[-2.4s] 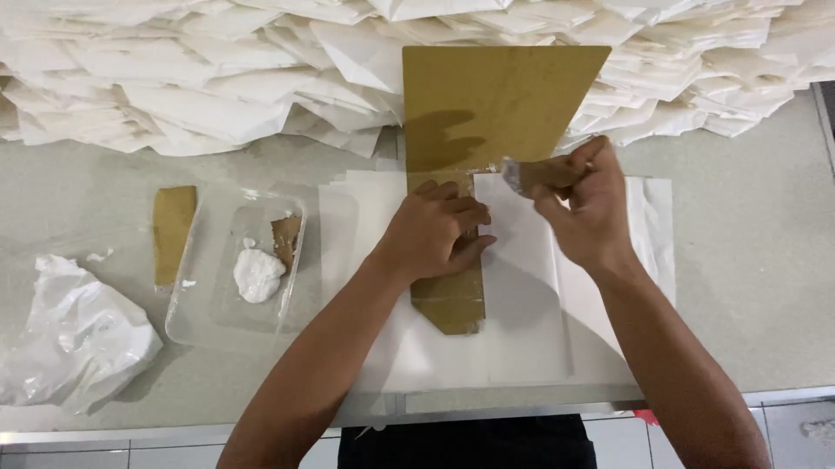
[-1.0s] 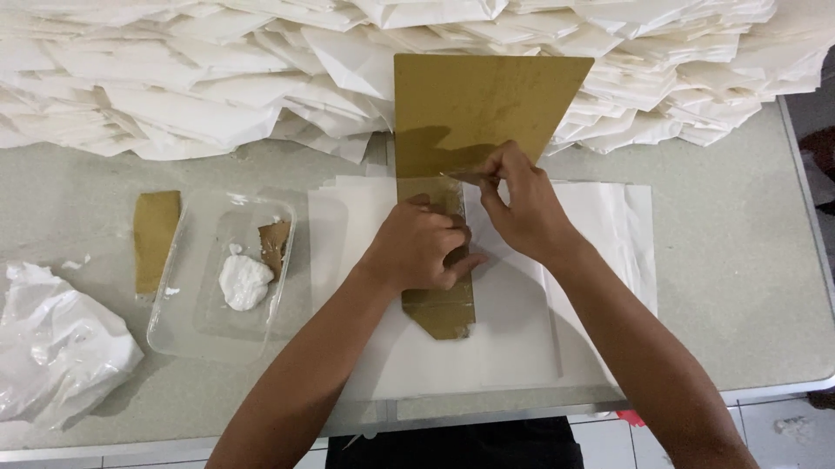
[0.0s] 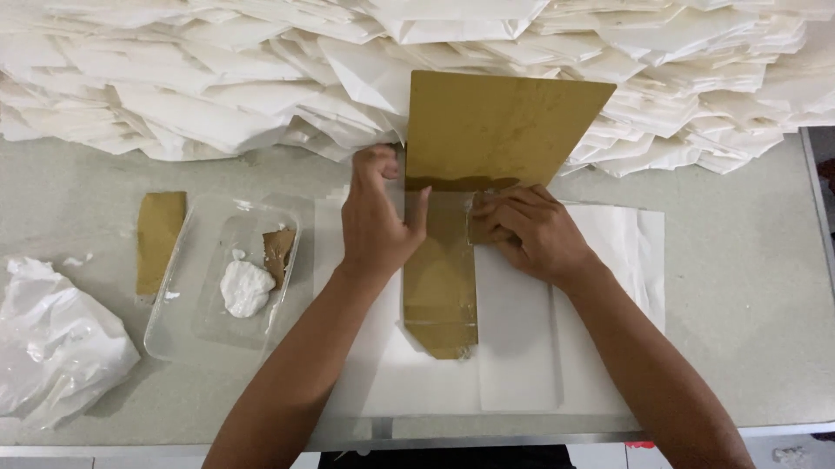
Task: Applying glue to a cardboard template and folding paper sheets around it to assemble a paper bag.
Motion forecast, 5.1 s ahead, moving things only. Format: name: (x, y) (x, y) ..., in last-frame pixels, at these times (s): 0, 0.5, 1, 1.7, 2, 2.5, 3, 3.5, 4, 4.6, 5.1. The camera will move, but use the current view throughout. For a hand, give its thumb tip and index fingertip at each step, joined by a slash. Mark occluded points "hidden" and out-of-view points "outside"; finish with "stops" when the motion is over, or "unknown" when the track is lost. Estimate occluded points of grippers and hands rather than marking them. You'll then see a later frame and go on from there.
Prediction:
brown cardboard glue spreader: (481, 221) (485, 237) (496, 249) (488, 263) (482, 257) (488, 275) (488, 319) (493, 328) (482, 360) (410, 312) (215, 312)
left hand: (423, 185)/(393, 165) (424, 200)/(405, 173) (423, 199)/(404, 175) (420, 199)/(406, 180) (426, 198)/(405, 182) (428, 199)/(406, 180) (431, 201)/(406, 179) (430, 201)/(407, 181) (427, 201)/(407, 177) (424, 201)/(398, 167) (422, 197)/(409, 174)
right hand: (490, 222)/(491, 234) (495, 236)/(495, 244) (506, 246)/(490, 249) (497, 273)/(479, 274) (493, 266)/(474, 263) (488, 279)/(477, 288) (475, 328)/(488, 343) (478, 335)/(489, 351) (475, 385)/(480, 399) (425, 304)/(402, 289) (221, 304)/(215, 321)

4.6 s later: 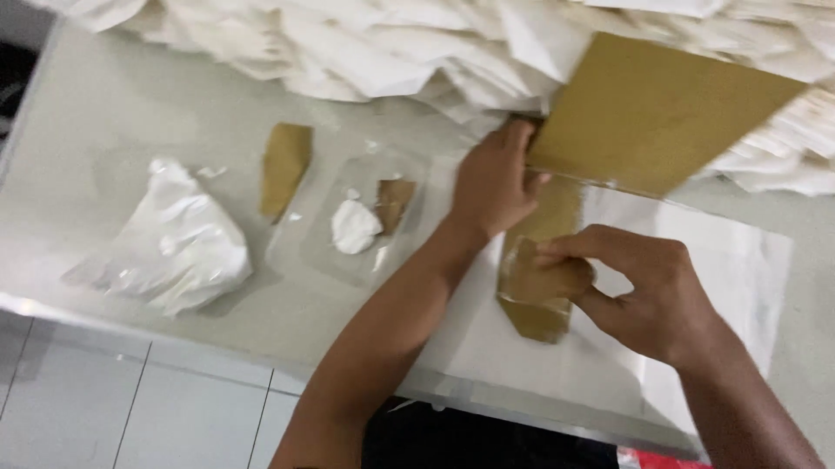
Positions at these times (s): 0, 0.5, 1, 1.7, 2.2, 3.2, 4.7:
brown cardboard glue spreader: (545, 275) (348, 234) (498, 203) (615, 300) (604, 302) (589, 407) (355, 230)
left hand: (545, 177)/(529, 137) (544, 172)/(538, 146) (533, 157)/(532, 141) (542, 170)/(538, 143) (540, 170)/(535, 144) (542, 170)/(535, 152) (541, 160)/(540, 150)
right hand: (561, 271)/(544, 249) (354, 228)/(346, 242) (503, 216)/(510, 183) (630, 296)/(624, 307) (613, 298)/(615, 312) (575, 404)/(605, 419) (381, 212)/(367, 220)

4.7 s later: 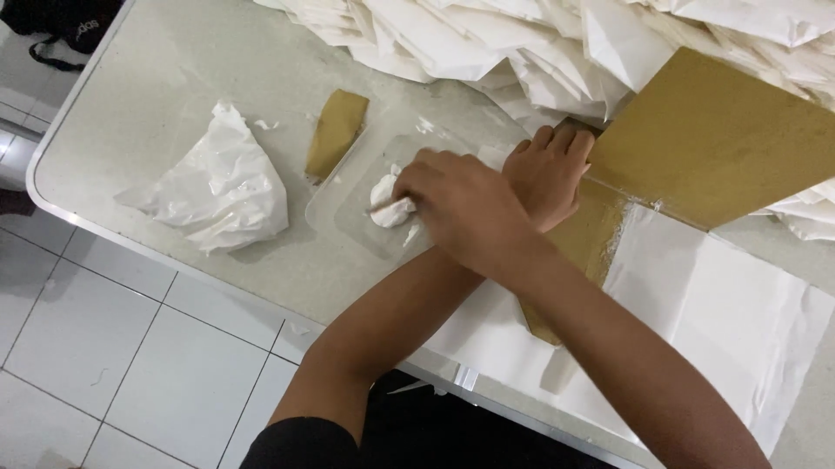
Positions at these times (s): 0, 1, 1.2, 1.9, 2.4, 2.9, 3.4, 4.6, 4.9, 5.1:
brown cardboard glue spreader: (389, 203) (635, 313) (621, 347) (610, 343) (603, 336) (660, 228) (630, 303) (596, 360) (613, 363) (635, 263)
right hand: (417, 190)/(402, 195) (663, 332)/(653, 327) (649, 342)/(644, 362) (639, 350)/(591, 350) (603, 338)/(587, 335) (677, 239)/(648, 226) (630, 301)/(620, 302) (611, 368)/(582, 374) (616, 370)/(598, 380) (658, 263)/(622, 265)

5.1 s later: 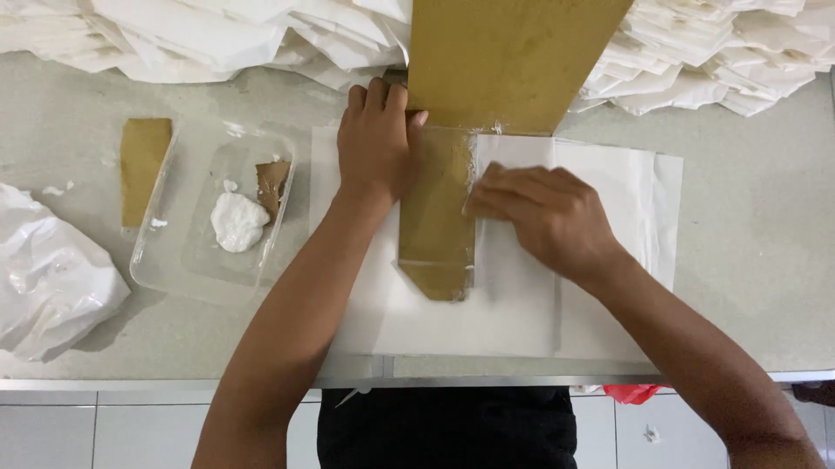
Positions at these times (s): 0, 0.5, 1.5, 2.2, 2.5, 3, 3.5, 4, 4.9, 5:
brown cardboard glue spreader: (485, 195) (468, 146) (182, 227) (513, 195) (504, 177) (473, 145) (537, 125) (522, 198) (494, 202) (490, 237)
right hand: (505, 188)/(474, 202) (483, 152)/(460, 146) (197, 218)/(169, 221) (510, 207)/(509, 206) (523, 174)/(506, 183) (493, 146)/(484, 149) (528, 142)/(546, 120) (522, 208)/(518, 203) (491, 197)/(493, 217) (483, 233)/(485, 255)

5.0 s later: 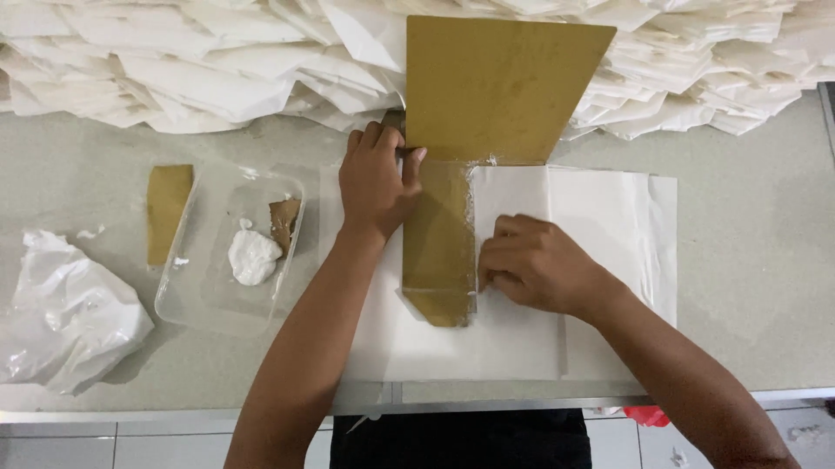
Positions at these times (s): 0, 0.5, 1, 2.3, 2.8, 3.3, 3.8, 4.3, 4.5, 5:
brown cardboard glue spreader: (492, 264) (492, 282) (481, 253) (496, 284) (490, 296) (457, 298) (271, 257) stops
white paper sheet: (502, 317) (502, 317) (502, 317) (502, 317) (502, 317) (502, 317) (502, 317) (502, 317) (502, 317) (489, 267)
right hand: (485, 261)/(488, 282) (495, 281)/(485, 310) (485, 259)/(470, 274) (512, 294)/(487, 317) (516, 304)/(470, 304) (491, 302)/(435, 298) (236, 278)/(255, 284) (491, 159)/(497, 154) (509, 165)/(515, 158) (512, 159)/(520, 166)

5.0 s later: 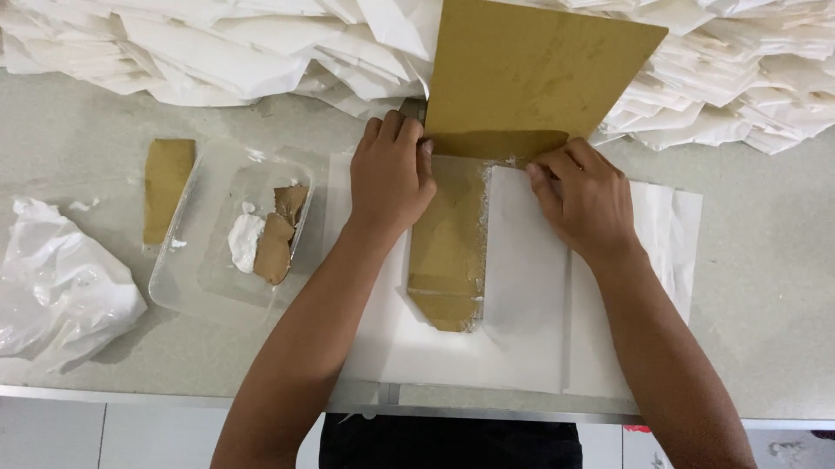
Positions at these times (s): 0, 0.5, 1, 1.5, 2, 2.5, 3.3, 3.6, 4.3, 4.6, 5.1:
white paper sheet: (511, 289) (527, 294) (536, 298) (552, 301) (557, 303) (553, 296) (559, 303) (554, 304) (542, 303) stops
left hand: (423, 145)/(419, 146) (422, 143)/(419, 144) (424, 144)/(419, 143) (424, 144)/(419, 143) (424, 142)/(418, 144) (424, 145)/(420, 145) (428, 143)/(418, 124) (427, 141)/(415, 122) (420, 141)/(406, 118) (401, 180)/(383, 143) (400, 181)/(389, 154)
right hand: (534, 162)/(541, 169) (560, 163)/(553, 183) (574, 157)/(557, 175) (593, 162)/(578, 184) (597, 170)/(583, 189) (564, 157)/(557, 166) (580, 142)/(580, 146) (535, 178)/(544, 155) (525, 179)/(546, 164) stops

